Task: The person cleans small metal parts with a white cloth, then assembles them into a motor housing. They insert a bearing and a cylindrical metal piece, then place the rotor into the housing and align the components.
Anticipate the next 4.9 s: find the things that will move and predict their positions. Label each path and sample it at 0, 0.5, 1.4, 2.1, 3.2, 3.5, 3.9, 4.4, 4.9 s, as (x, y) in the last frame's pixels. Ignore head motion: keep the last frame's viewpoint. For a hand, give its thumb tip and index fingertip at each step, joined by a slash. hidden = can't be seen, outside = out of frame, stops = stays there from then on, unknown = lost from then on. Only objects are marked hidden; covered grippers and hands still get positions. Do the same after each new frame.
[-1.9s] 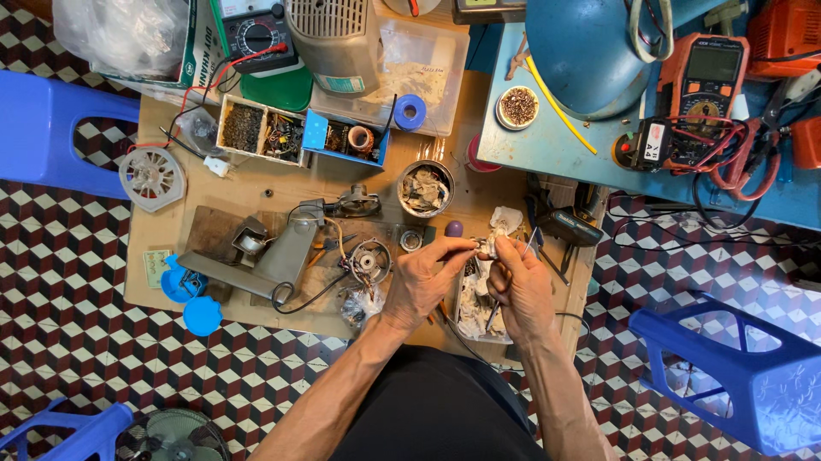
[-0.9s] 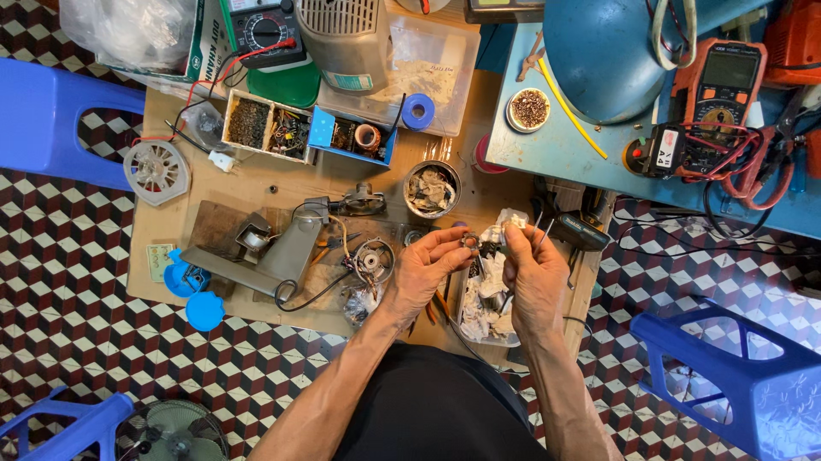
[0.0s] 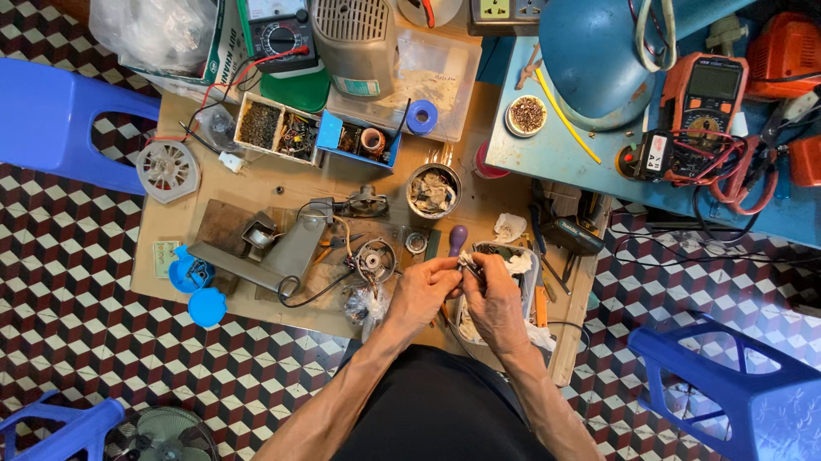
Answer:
white cloth wad: (467, 260) (468, 311) (413, 240) hidden hidden hidden hidden hidden hidden
small metal bearing ring: (459, 266) (426, 323) (311, 278) (304, 242) (324, 293) (331, 290) (336, 288) (322, 295) (365, 281)
thin metal rod: hidden hidden (423, 255) (350, 292) (325, 345) (333, 341) (339, 339) (330, 340) (378, 316)
left hand: (455, 275)/(460, 264) (421, 327)/(424, 313) (296, 282)/(310, 269) (289, 240)/(305, 240) (290, 289)/(302, 274) (294, 283)/(306, 272) (296, 282)/(308, 270) (311, 294)/(319, 287) (291, 260)/(301, 246)
right hand: (466, 271)/(471, 259) (460, 317)/(462, 306) (408, 243)/(419, 241) (370, 258)/(368, 264) (333, 302)/(331, 306) (340, 299)/(337, 304) (345, 298)/(342, 303) (329, 301)/(327, 301) (368, 285)/(366, 289)

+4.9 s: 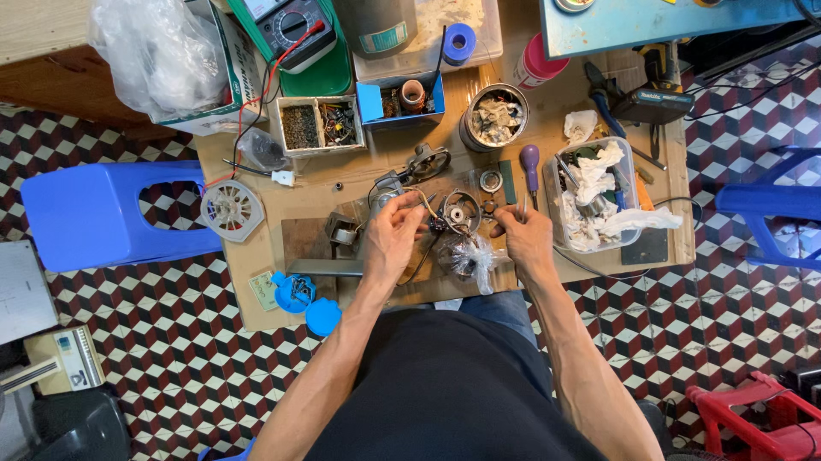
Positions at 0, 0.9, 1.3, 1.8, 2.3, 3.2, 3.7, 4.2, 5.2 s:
small metal bearing ring: (489, 207) (458, 212) stops
orange-handled scissors: (527, 221) (527, 221) (527, 221) (527, 221) (527, 221) (527, 221) (527, 221) (516, 183) (530, 209)
left hand: (419, 209)/(417, 197) (451, 205)/(430, 204) (455, 212)/(435, 206) (451, 212)/(432, 206) (452, 215)/(433, 213) (453, 214)/(435, 211) (455, 214)/(435, 211) (455, 215)/(438, 215) (451, 218)/(438, 218)
right hand: (495, 209)/(492, 215) (466, 209)/(465, 218) (466, 208)/(466, 219) (466, 208)/(469, 210) (467, 207)/(471, 211) (468, 209)/(469, 210) (501, 200)/(497, 203) (514, 187)/(526, 168) (496, 179)/(505, 170)

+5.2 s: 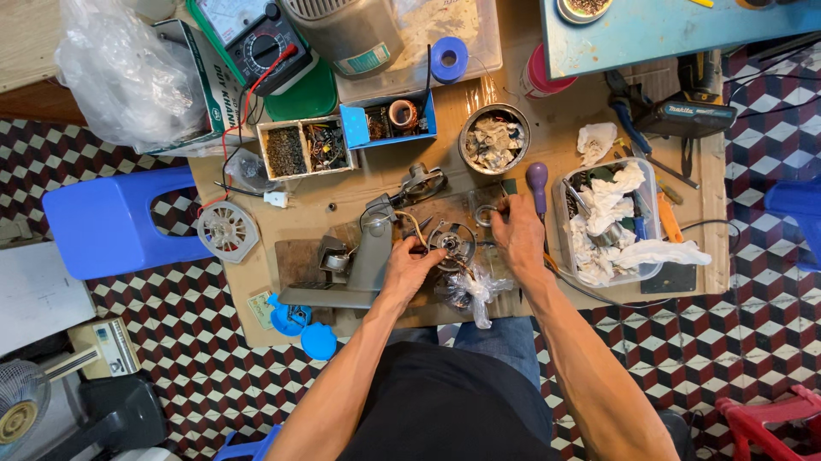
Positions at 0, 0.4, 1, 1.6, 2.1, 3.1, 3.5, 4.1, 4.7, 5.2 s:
left hand: (444, 251)/(431, 248) (438, 250)/(426, 243) (435, 247)/(432, 243) (437, 241)/(440, 245) (442, 238)/(437, 226) (446, 246)/(434, 238) (455, 242)/(435, 228) (450, 242)/(436, 226) (442, 235)/(439, 225) (443, 237)/(440, 235)
right hand: (493, 210)/(504, 200) (482, 246)/(489, 233) (483, 246)/(490, 214) (478, 244)/(485, 230) (472, 242)/(479, 231) (473, 241)/(477, 234) (474, 241)/(479, 233) (473, 239)/(477, 232) (472, 237)/(473, 237) (486, 242)/(493, 233)

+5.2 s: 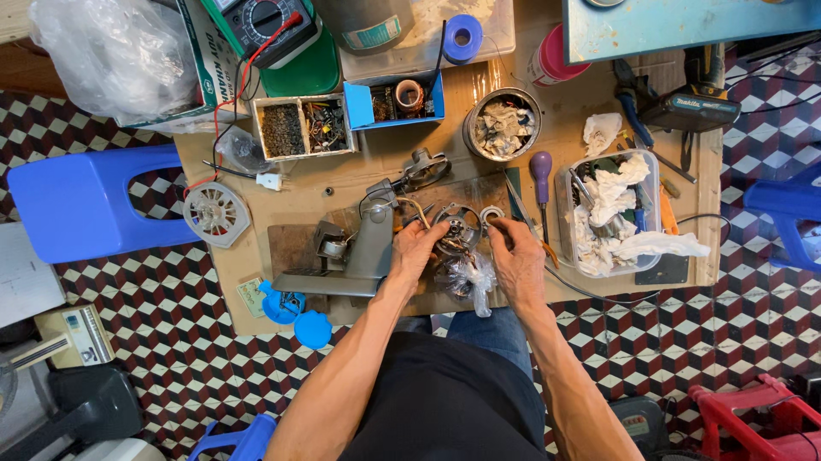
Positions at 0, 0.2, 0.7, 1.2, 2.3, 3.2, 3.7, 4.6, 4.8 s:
cylindrical metal cap: (491, 216) (491, 216) (491, 216) (491, 216) (495, 217) (523, 210) (484, 230) (476, 226) (476, 225)
right hand: (492, 228)/(497, 220) (466, 229)/(486, 216) (459, 228)/(474, 215) (457, 227)/(471, 217) (486, 226)/(506, 206) (526, 226)/(533, 216) (486, 238)/(491, 224) (477, 235)/(483, 212) (480, 233)/(484, 221)

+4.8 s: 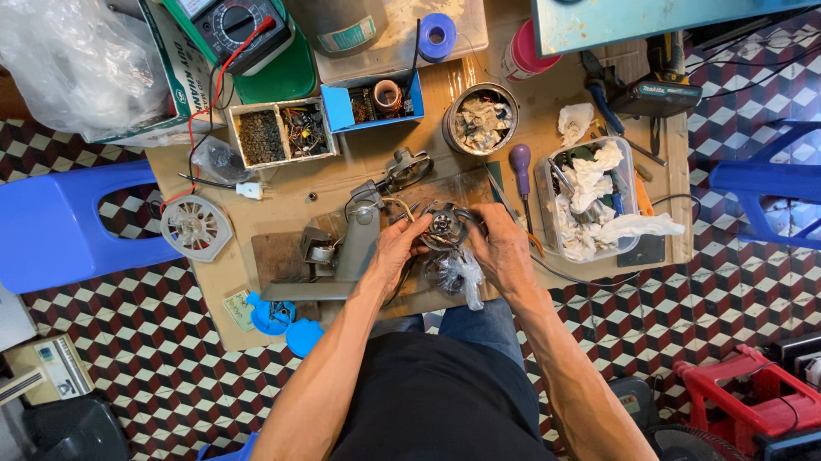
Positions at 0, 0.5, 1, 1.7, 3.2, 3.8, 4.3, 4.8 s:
cylindrical metal cap: (464, 216) (462, 218) (443, 217) (444, 216) (435, 217) (433, 215) (435, 215) (441, 224)
right hand: (469, 224)/(472, 212) (468, 225)/(468, 210) (446, 228)/(440, 211) (454, 219)/(451, 203) (444, 222)/(442, 206) (443, 222)/(440, 205) (443, 223)/(442, 211) (479, 208)/(474, 206)

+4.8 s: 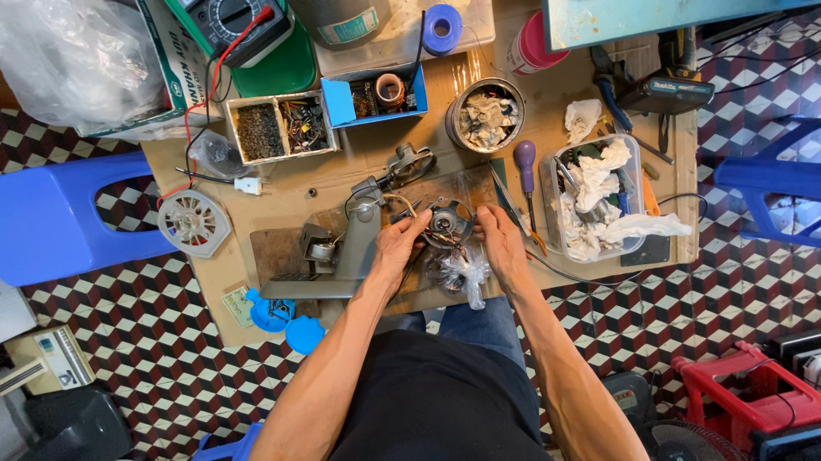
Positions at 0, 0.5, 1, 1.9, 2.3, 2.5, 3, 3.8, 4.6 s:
left hand: (428, 215)/(432, 225) (429, 213)/(431, 226) (438, 228)/(426, 210) (428, 228)/(416, 214) (427, 226)/(420, 214) (425, 228)/(422, 214) (426, 228)/(426, 215) (438, 220)/(430, 210) (439, 210)/(428, 209)
right hand: (482, 208)/(477, 205) (470, 215)/(469, 210) (471, 214)/(467, 211) (456, 218)/(466, 211) (453, 216)/(461, 208) (451, 218)/(459, 208) (447, 219)/(462, 211) (447, 217)/(463, 210) (455, 212)/(459, 212)

